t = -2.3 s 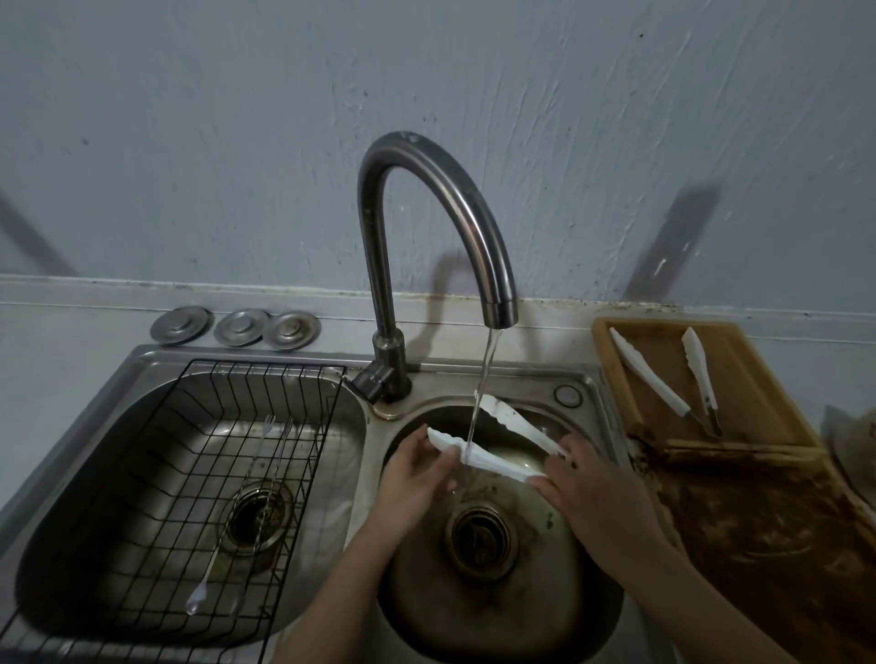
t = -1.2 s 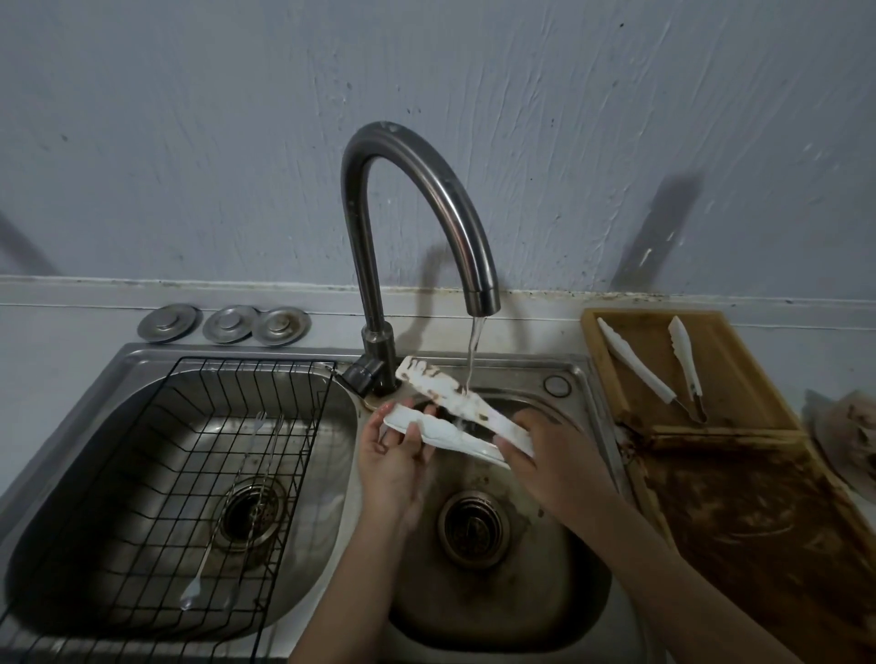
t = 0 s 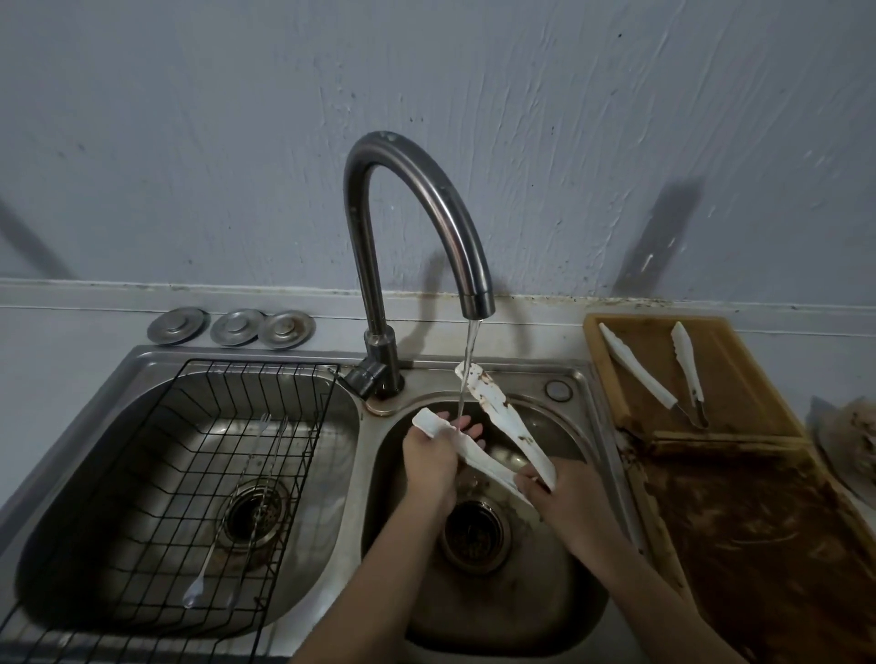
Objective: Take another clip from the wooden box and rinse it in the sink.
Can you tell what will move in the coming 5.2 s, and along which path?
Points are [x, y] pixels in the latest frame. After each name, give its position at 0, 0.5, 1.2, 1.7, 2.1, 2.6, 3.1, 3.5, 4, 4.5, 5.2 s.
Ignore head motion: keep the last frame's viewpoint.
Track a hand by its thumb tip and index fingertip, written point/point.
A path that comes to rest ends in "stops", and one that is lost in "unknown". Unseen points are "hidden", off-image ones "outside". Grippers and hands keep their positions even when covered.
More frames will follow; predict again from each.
white plastic tongs: [498, 449] [496, 453] [442, 444] [470, 474] [480, 467] [501, 486] [507, 500] [505, 461] [512, 442] [481, 430] [454, 424]
left hand: [452, 426]/[451, 415] [476, 448]/[454, 446] [458, 436]/[471, 451] [426, 442]/[458, 476] [487, 472]/[498, 438] [410, 452]/[409, 434] [442, 428]/[449, 422] [438, 432]/[444, 447] [489, 432]/[466, 391] [454, 416]/[443, 375] [452, 392]/[440, 380]
right hand: [514, 475]/[517, 472] [510, 455]/[506, 468] [458, 433]/[460, 470] [490, 464]/[505, 500] [499, 462]/[518, 499] [525, 469]/[554, 510] [543, 476]/[534, 511] [527, 494]/[529, 471] [518, 455]/[519, 469] [497, 461]/[489, 456] [468, 451]/[470, 460]

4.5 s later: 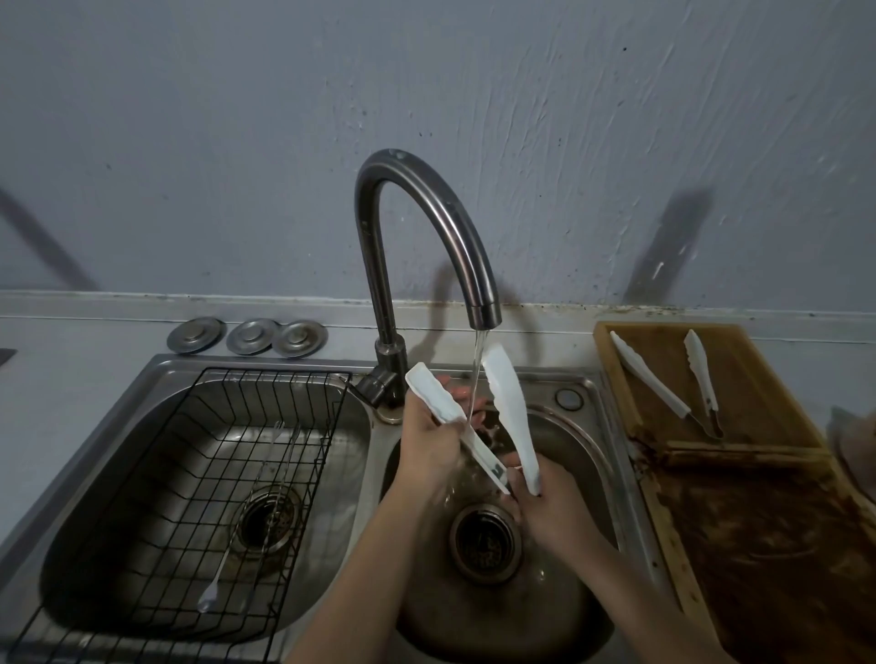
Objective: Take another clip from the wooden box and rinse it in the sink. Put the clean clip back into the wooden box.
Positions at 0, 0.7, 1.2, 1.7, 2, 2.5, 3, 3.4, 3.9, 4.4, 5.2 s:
white plastic tongs: [490, 438] [462, 432] [448, 463] [482, 434] [495, 443] [465, 449] [442, 447] [449, 420] [442, 420] [458, 434] [498, 443]
metal faucet handle: [365, 392] [365, 392] [365, 392] [365, 392] [365, 392] [365, 392] [365, 392] [365, 392] [365, 392] [365, 392] [364, 373]
left hand: [462, 424]/[452, 383] [460, 400]/[449, 389] [463, 405]/[432, 391] [488, 470]/[455, 398] [474, 490]/[463, 481] [479, 491]/[492, 504] [480, 487]/[502, 507] [456, 443]/[464, 485] [458, 416]/[466, 470] [475, 451]/[492, 485] [364, 386]/[352, 372]
right hand: [506, 469]/[499, 464] [477, 459]/[479, 468] [457, 412]/[442, 421] [479, 376]/[476, 389] [492, 387]/[515, 396] [414, 424]/[440, 386] [415, 446]/[429, 399] [441, 433]/[427, 469] [435, 421]/[439, 438] [457, 418]/[456, 450] [495, 425]/[485, 432]

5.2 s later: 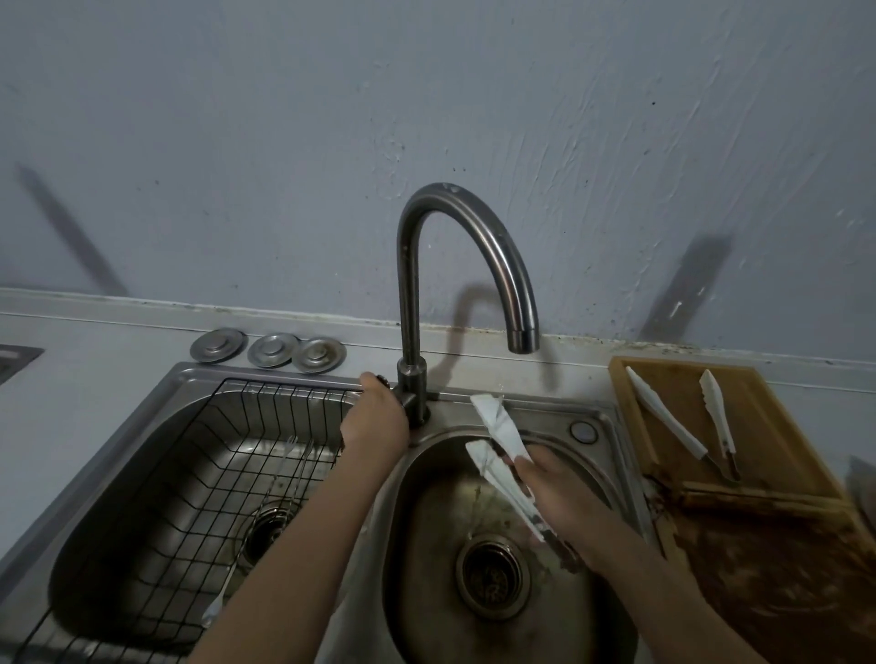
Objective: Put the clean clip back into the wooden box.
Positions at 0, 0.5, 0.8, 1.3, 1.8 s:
white plastic tongs: [517, 472] [510, 563] [613, 443] [731, 422] [706, 410]
left hand: [385, 407]/[373, 392] [391, 411]/[372, 395] [495, 464]/[496, 457] [634, 462]/[656, 431] [625, 455]/[650, 439]
right hand: [516, 454]/[504, 461] [499, 555]/[499, 547] [598, 460]/[612, 427] [715, 428]/[756, 412] [691, 417]/[722, 403]

